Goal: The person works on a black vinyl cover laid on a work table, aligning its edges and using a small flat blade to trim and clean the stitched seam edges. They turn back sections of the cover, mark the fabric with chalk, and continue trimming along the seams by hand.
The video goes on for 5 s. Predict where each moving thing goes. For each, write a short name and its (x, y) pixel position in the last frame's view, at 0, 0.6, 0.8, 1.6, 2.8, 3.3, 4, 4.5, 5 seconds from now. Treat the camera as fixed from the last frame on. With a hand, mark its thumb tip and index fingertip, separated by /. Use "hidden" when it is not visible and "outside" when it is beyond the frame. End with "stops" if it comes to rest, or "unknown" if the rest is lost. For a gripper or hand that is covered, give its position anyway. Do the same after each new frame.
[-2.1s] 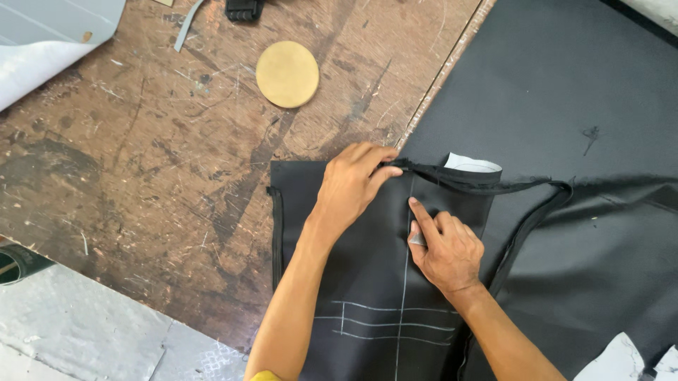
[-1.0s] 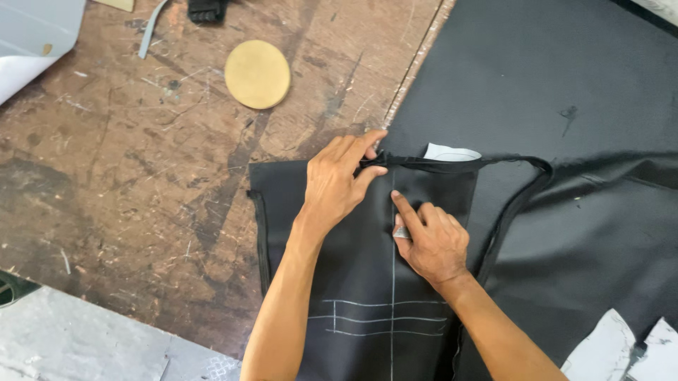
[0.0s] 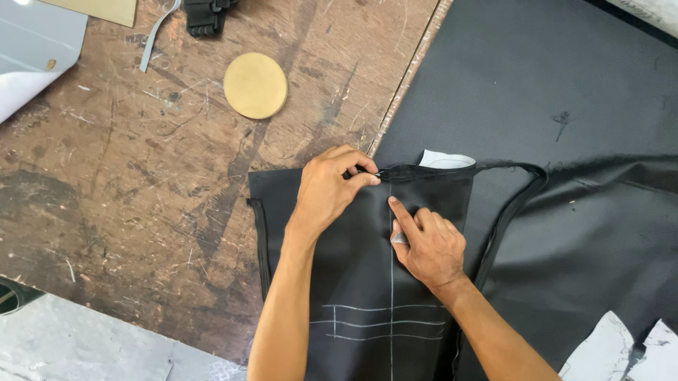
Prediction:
left hand: (376, 180)/(371, 168) (374, 161)/(368, 155) (373, 156)/(366, 152) (370, 173)/(369, 161) (374, 163)/(370, 153) (372, 166)/(369, 158) (376, 171)/(378, 159) (366, 184)/(372, 174) (377, 181)/(374, 163)

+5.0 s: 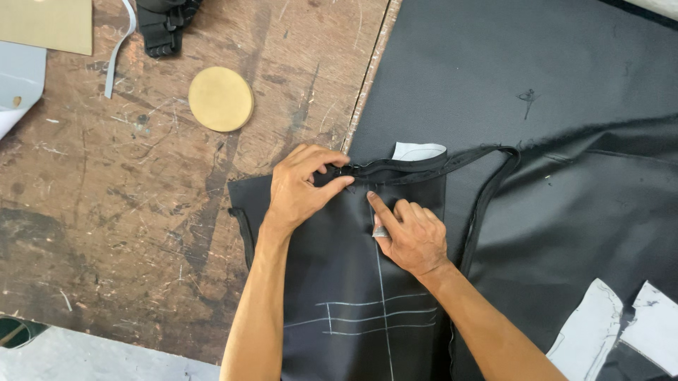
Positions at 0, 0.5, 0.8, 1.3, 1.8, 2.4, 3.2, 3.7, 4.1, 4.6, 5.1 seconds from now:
black vinyl panel with chalk lines: (352, 292) (352, 291) (354, 290) (358, 293) (357, 306) (380, 335) (372, 323) (369, 320) (369, 321) (372, 318) (378, 319)
small flat metal blade: (379, 231) (380, 230) (379, 231) (379, 230) (540, 328) outside outside outside outside outside outside
left hand: (351, 179)/(345, 162) (347, 165)/(346, 158) (349, 168)/(347, 159) (350, 166)/(348, 159) (364, 178)/(360, 161) (426, 355)/(412, 339) (418, 345)/(404, 331) (415, 343)/(401, 329) (415, 343)/(401, 329) (416, 342)/(403, 329) (420, 344)/(408, 329)
right hand: (376, 217)/(369, 192) (377, 217)/(369, 193) (374, 219)/(368, 193) (374, 222)/(370, 196) (439, 295)/(439, 260) outside outside outside outside outside outside

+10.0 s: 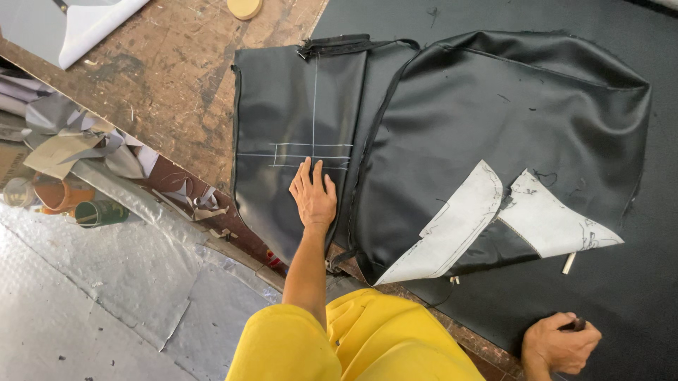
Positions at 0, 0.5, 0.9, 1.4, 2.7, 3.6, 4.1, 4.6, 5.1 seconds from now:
black vinyl cover with white-backed flaps: (496, 151) (496, 151) (496, 151) (496, 151) (501, 176) (488, 160) (488, 158) (486, 164) (485, 168)
small flat metal blade: (576, 324) (576, 324) (576, 323) (572, 323) (543, 263) (509, 224) (495, 216) (487, 225) (486, 222)
left hand: (327, 177)/(318, 161) (327, 176)/(319, 161) (329, 175)/(320, 158) (349, 194)/(347, 184) (506, 228)/(510, 214) (493, 201)/(473, 183) (471, 201)/(466, 200) (466, 204)/(460, 203) (458, 205)/(452, 206)
right hand: (571, 319)/(580, 324) (572, 317)/(582, 326) (571, 315)/(583, 323) (566, 313)/(579, 322) (556, 252)/(544, 244) (522, 211)/(516, 207) (495, 199)/(493, 190) (482, 209)/(480, 204) (482, 208)/(478, 200)

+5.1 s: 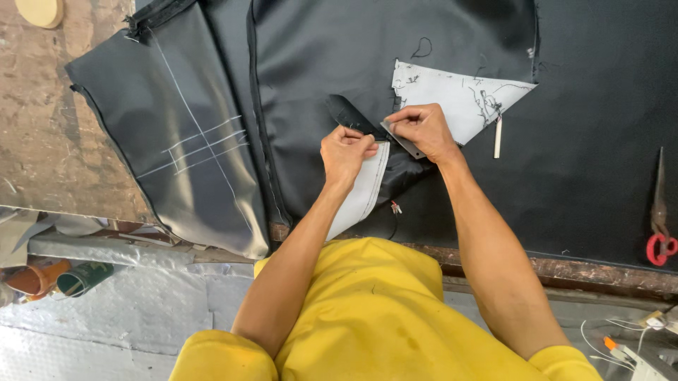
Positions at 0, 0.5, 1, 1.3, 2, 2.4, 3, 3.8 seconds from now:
black vinyl cover with white-backed flaps: (386, 83) (384, 86) (383, 90) (383, 89) (382, 94) (383, 94) (384, 92) (383, 98)
small flat metal blade: (403, 141) (398, 142) (393, 146) (395, 151) (394, 152) (391, 150) (408, 149) (400, 161)
left hand: (370, 135)/(364, 139) (367, 141)/(361, 141) (362, 145)/(356, 145) (357, 146)/(351, 146) (355, 150)/(348, 150) (350, 154)/(344, 153) (385, 143)/(374, 144) (375, 151)/(367, 153)
right hand: (393, 128)/(387, 121) (389, 131)/(383, 123) (384, 134)/(379, 127) (383, 140)/(377, 135) (383, 141)/(377, 137) (379, 138)/(375, 130) (402, 133)/(398, 123) (386, 148)/(382, 144)

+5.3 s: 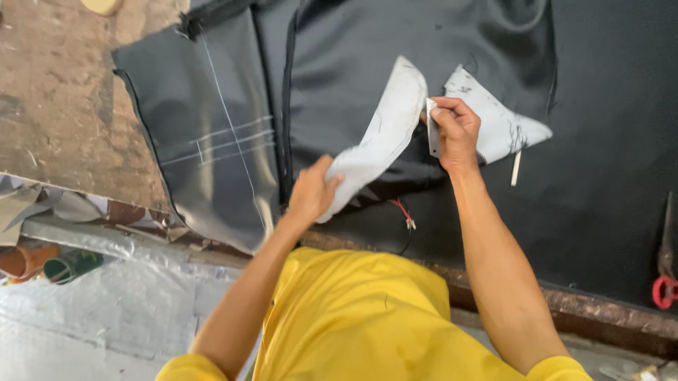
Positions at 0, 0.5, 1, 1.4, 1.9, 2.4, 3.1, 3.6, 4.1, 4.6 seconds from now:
black vinyl panel with chalk lines: (208, 125) (208, 125) (208, 125) (207, 105) (264, 11) stops
black vinyl cover with white-backed flaps: (413, 85) (416, 67) (413, 78) (424, 67) (422, 60) (421, 61) (413, 65) (409, 64) (406, 64) (403, 63)
small flat metal blade: (433, 128) (471, 88) (459, 109) (452, 112) (459, 111) (462, 109) (436, 117) (435, 114) (432, 115) (431, 111)
left hand: (341, 177)/(330, 170) (338, 117)/(340, 101) (292, 153)/(273, 137) (242, 125)/(206, 115) (348, 68)/(340, 44) (426, 75)/(418, 72) (406, 85)/(403, 91) (400, 90)/(395, 99) (388, 89)/(385, 94) (376, 88)/(373, 86)
right hand: (435, 110)/(433, 103) (483, 66)/(486, 58) (465, 91)/(466, 86) (457, 97)/(461, 88) (465, 96)/(467, 87) (467, 96)/(468, 87) (431, 104)/(430, 95) (430, 101)/(430, 91) (426, 105)/(425, 93) (429, 98)/(429, 87)

